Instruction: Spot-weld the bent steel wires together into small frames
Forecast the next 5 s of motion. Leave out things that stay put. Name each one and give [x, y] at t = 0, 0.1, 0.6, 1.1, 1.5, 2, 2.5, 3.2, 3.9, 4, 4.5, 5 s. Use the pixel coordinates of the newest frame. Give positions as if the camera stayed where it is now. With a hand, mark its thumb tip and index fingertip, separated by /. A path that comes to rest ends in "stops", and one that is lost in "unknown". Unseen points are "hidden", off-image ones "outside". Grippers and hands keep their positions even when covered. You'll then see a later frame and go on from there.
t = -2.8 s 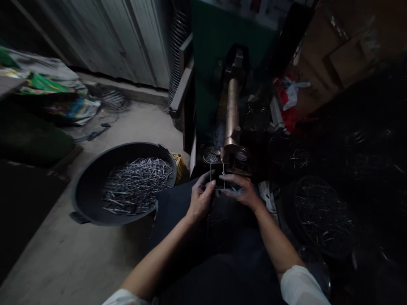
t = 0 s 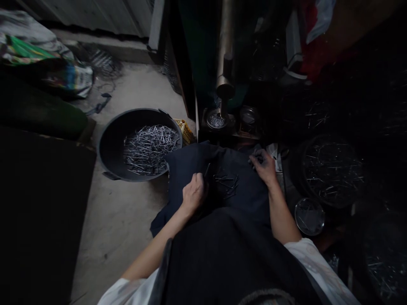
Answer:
U-shaped steel wire frame: [207, 170] [202, 170] [208, 174] [199, 169] [214, 151] [215, 148] [215, 144] [214, 138] [212, 128] [212, 128] [214, 120] [213, 105]
short straight steel wire: hidden hidden hidden [252, 160] [231, 154] [224, 150] [223, 146] [222, 139] [222, 131] [221, 131] [222, 122] [219, 105]
left hand: [203, 183]/[202, 181] [199, 181]/[197, 179] [202, 181]/[202, 181] [198, 177]/[194, 178] [216, 159]/[215, 153] [216, 157]/[214, 147] [216, 153]/[213, 143] [214, 147]/[213, 137] [214, 138]/[213, 130] [214, 137]/[213, 129] [216, 124]/[214, 118] [213, 109]/[212, 106]
right hand: [251, 156]/[253, 158] [251, 156]/[253, 157] [250, 156]/[252, 157] [245, 155]/[249, 157] [236, 169]/[229, 152] [222, 167]/[220, 146] [221, 163]/[220, 143] [219, 157]/[218, 137] [220, 149]/[218, 129] [219, 148]/[218, 128] [222, 134]/[226, 130] [227, 118]/[225, 120]

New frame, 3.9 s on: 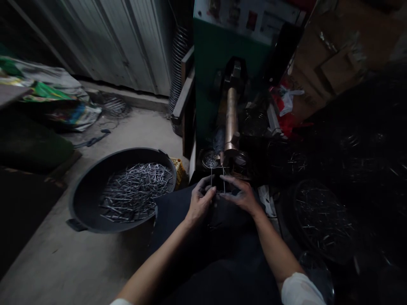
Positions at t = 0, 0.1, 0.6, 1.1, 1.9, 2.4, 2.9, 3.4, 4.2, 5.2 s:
U-shaped steel wire frame: [216, 176] [216, 176] [217, 169] [216, 156] hidden hidden hidden hidden hidden hidden
U-shaped steel wire frame: hidden hidden hidden hidden hidden [216, 219] [225, 206] [218, 193] [218, 188] [217, 180]
short straight steel wire: [224, 179] [224, 179] [224, 170] [222, 156] hidden hidden hidden hidden hidden hidden
short straight steel wire: hidden hidden hidden hidden hidden [248, 212] [233, 195] [226, 196] [225, 191] [225, 182]
left hand: [217, 186]/[215, 177] [217, 185]/[215, 176] [219, 173]/[217, 166] [217, 161]/[215, 157] [211, 224]/[209, 223] [214, 217]/[211, 221] [226, 213]/[223, 216] [219, 202]/[218, 195] [219, 198]/[217, 187] unknown
right hand: [221, 197]/[221, 177] [221, 195]/[221, 176] [223, 181]/[227, 177] [228, 167]/[226, 168] [246, 202]/[246, 203] [242, 205]/[242, 202] [232, 197]/[229, 200] [223, 215]/[220, 198] [222, 209]/[220, 193] [221, 201]/[219, 185]

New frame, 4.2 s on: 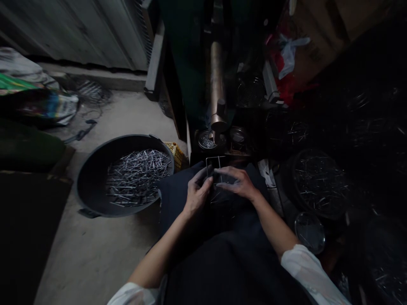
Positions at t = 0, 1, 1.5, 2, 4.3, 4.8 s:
U-shaped steel wire frame: [212, 167] [210, 159] [208, 155] [207, 143] hidden hidden
short straight steel wire: [220, 169] [218, 160] [216, 156] [214, 144] hidden hidden
right hand: [218, 187]/[215, 171] [216, 179]/[213, 164] [215, 174]/[212, 159] [216, 157]/[221, 150] [301, 233]/[318, 243] [324, 234]/[323, 233]

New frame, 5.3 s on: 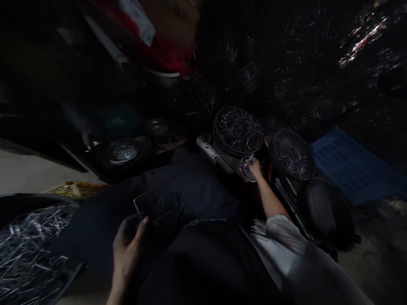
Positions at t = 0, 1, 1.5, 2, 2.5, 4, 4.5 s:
U-shaped steel wire frame: [143, 206] [102, 197] [105, 192] [105, 190] [97, 185] [59, 160] [45, 145]
short straight steel wire: hidden [113, 189] [116, 184] [118, 183] [109, 178] [76, 154] [57, 139]
left hand: [152, 216]/[147, 215] [112, 207]/[112, 204] [113, 203]/[113, 200] [112, 201]/[113, 200] [104, 197]/[106, 194] [61, 165]/[66, 166] [43, 150]/[51, 152]
right hand: [245, 157]/[246, 159] [130, 208]/[116, 202] [133, 205]/[120, 196] [133, 203]/[122, 194] [126, 198]/[114, 190] [97, 165]/[107, 159] [88, 146]/[97, 149]

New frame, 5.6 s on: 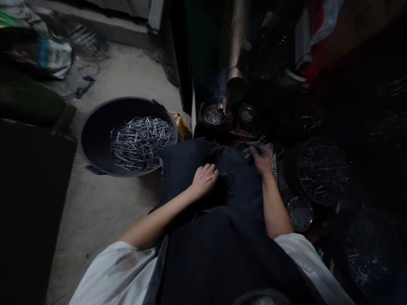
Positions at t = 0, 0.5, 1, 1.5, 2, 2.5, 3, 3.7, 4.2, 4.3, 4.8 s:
U-shaped steel wire frame: hidden hidden [219, 171] [212, 149] [215, 152] [217, 150] [217, 143] [218, 127] [218, 124] [219, 125] [216, 105]
short straight steel wire: hidden hidden hidden [233, 146] [237, 148] [223, 149] [225, 142] [226, 125] [227, 122] [227, 124] [223, 105]
short straight steel wire: hidden hidden hidden [249, 152] [251, 155] [239, 169] [240, 165] [243, 151] [244, 149] [242, 148] [247, 137]
left hand: [214, 176]/[216, 176] [215, 181]/[221, 178] [222, 172]/[220, 174] [219, 158]/[215, 153] [219, 158]/[215, 151] [222, 157]/[218, 150] [220, 150]/[218, 142] [221, 132]/[219, 125] [221, 130]/[219, 122] [222, 131]/[220, 122] [219, 107]/[216, 101]
right hand: [250, 146]/[248, 144] [244, 153]/[241, 153] [232, 161]/[232, 165] [235, 153]/[236, 151] [239, 155]/[240, 156] [225, 168]/[221, 158] [225, 162]/[222, 152] [226, 148]/[223, 138] [225, 144]/[222, 134] [225, 146]/[223, 134] [240, 135]/[238, 130]

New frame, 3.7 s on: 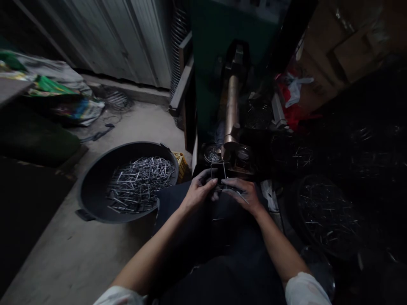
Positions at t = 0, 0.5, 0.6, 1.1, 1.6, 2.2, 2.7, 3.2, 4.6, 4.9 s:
U-shaped steel wire frame: [217, 173] [217, 171] [218, 171] [215, 154] [216, 150] hidden hidden hidden hidden hidden
U-shaped steel wire frame: hidden hidden hidden hidden hidden hidden hidden [200, 208] [214, 184] [212, 185]
short straight steel wire: [225, 171] [225, 169] [225, 171] [221, 154] [221, 149] hidden hidden hidden hidden hidden
short straight steel wire: [241, 196] [241, 194] [239, 193] [245, 180] [243, 177] [246, 177] [243, 177] [233, 179] [225, 184] [231, 184]
left hand: [219, 179]/[218, 170] [220, 177]/[219, 167] [221, 177]/[219, 167] [218, 157]/[215, 150] [218, 151]/[216, 148] [192, 191]/[188, 190] [218, 228]/[219, 228] [205, 212]/[203, 211] [214, 187]/[212, 178] [212, 188]/[211, 179]
right hand: [225, 192]/[221, 183] [223, 189]/[221, 180] [224, 190]/[222, 179] [237, 178]/[236, 173] [238, 176]/[237, 173] [243, 173]/[241, 176] [238, 178]/[240, 177] [236, 186]/[235, 183] [224, 203]/[221, 189] [227, 204]/[227, 186]

